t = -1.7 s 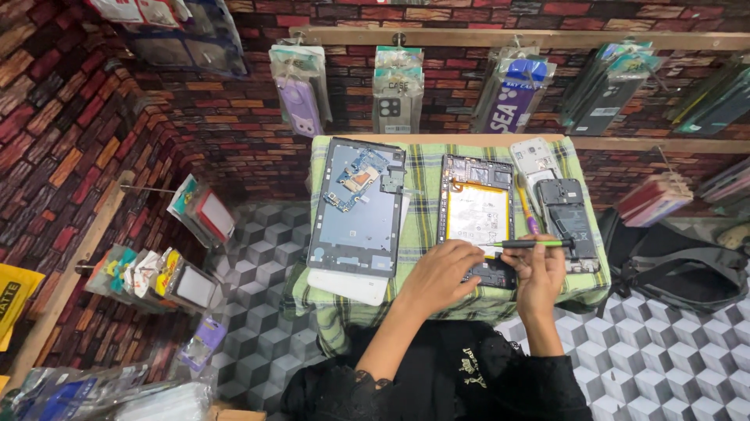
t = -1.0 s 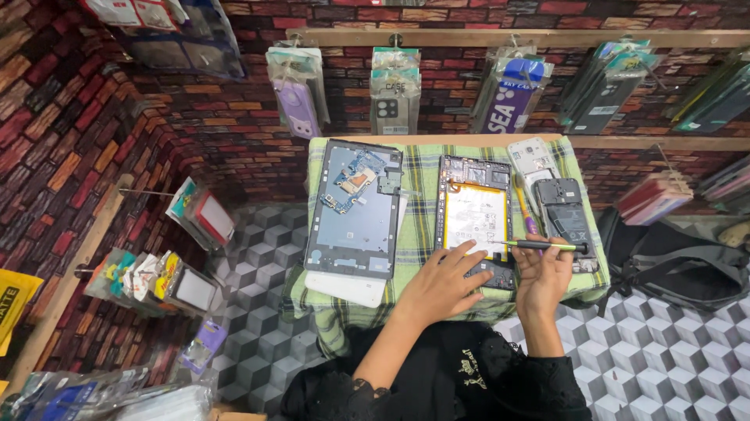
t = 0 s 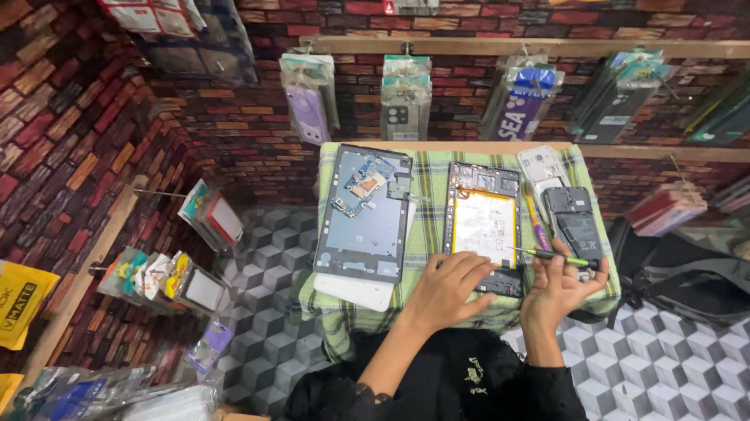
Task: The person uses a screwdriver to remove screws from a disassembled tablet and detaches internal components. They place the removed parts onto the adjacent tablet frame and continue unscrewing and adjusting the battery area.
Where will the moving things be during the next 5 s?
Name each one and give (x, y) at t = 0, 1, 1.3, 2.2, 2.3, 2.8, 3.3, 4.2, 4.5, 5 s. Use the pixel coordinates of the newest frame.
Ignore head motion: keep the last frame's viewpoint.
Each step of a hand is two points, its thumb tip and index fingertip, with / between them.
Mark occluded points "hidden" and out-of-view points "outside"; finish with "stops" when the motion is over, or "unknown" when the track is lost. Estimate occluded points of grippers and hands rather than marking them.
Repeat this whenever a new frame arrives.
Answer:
green and black screwdriver: (555, 257) (546, 258) (546, 258) (546, 259) (546, 259) (536, 259) (537, 260) stops
left hand: (494, 297)/(493, 265) (391, 257)/(390, 251) (388, 251)/(386, 246) (472, 260)/(473, 249) (473, 264)/(474, 251) (477, 269)/(477, 254) stops
right hand: (559, 253)/(606, 250) (546, 258)/(590, 244) (546, 257)/(589, 241) (547, 256)/(593, 243) (544, 257)/(592, 243) (530, 260)/(581, 242) (530, 262)/(579, 244) (532, 261)/(582, 246) (533, 261)/(584, 248) (531, 264)/(588, 250)

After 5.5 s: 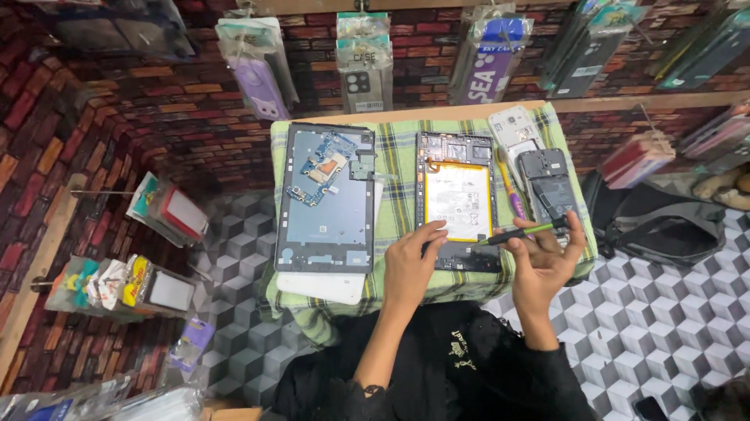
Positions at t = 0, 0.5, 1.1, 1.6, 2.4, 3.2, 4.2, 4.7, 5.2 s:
green and black screwdriver: (527, 232) (508, 248) (501, 244) (496, 241) (500, 234) (503, 237) (511, 245) (508, 240) (528, 244)
left hand: (444, 238)/(443, 223) (445, 239)/(443, 223) (449, 240)/(444, 224) (439, 235)/(442, 220) (442, 234)/(439, 221) (441, 230)/(441, 218) (443, 232)/(442, 212) (450, 233)/(446, 212) (462, 244)/(460, 219)
right hand: (512, 238)/(568, 212) (499, 255)/(530, 231) (493, 249)/(527, 232) (490, 250)/(521, 227) (484, 246)/(522, 218) (489, 243)/(532, 225) (494, 246)/(545, 234) (493, 251)/(533, 225) (506, 248)/(569, 241)

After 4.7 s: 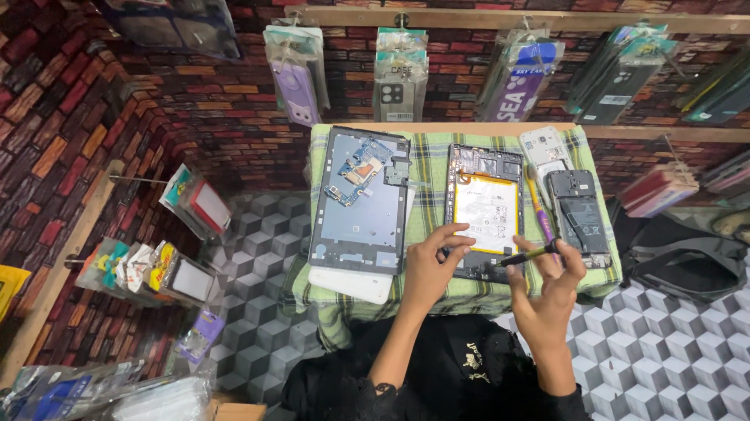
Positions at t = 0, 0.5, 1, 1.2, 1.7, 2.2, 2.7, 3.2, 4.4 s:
green and black screwdriver: (527, 256) (548, 262) (533, 262) (533, 261) (534, 264) stops
left hand: (469, 245)/(466, 225) (480, 258)/(480, 233) (483, 261)/(482, 235) (482, 262)/(481, 235) (482, 262)/(481, 237) (482, 262)/(483, 239) (480, 258)/(483, 239) stops
right hand: (511, 266)/(554, 243) (525, 264)/(591, 262) (513, 265)/(569, 257) (513, 265)/(571, 256) (514, 266)/(574, 261) (514, 268)/(569, 263) (515, 268)/(573, 266) stops

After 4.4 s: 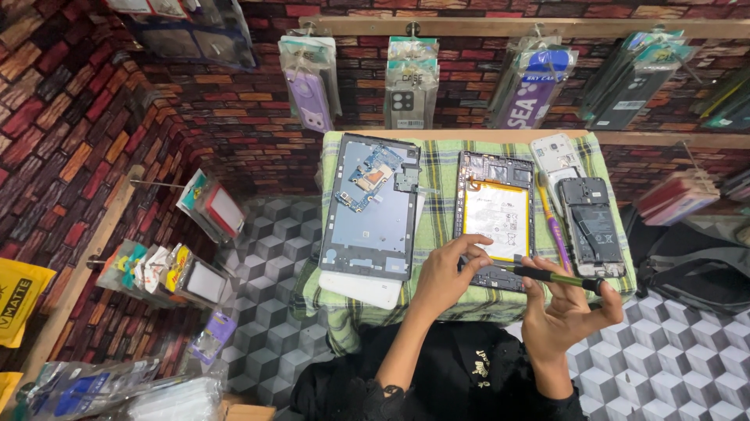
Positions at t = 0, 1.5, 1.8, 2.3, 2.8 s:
right hand: (527, 276)/(588, 279) (523, 267)/(577, 258) (530, 266)/(593, 256) (530, 266)/(592, 260) (530, 267)/(592, 263)

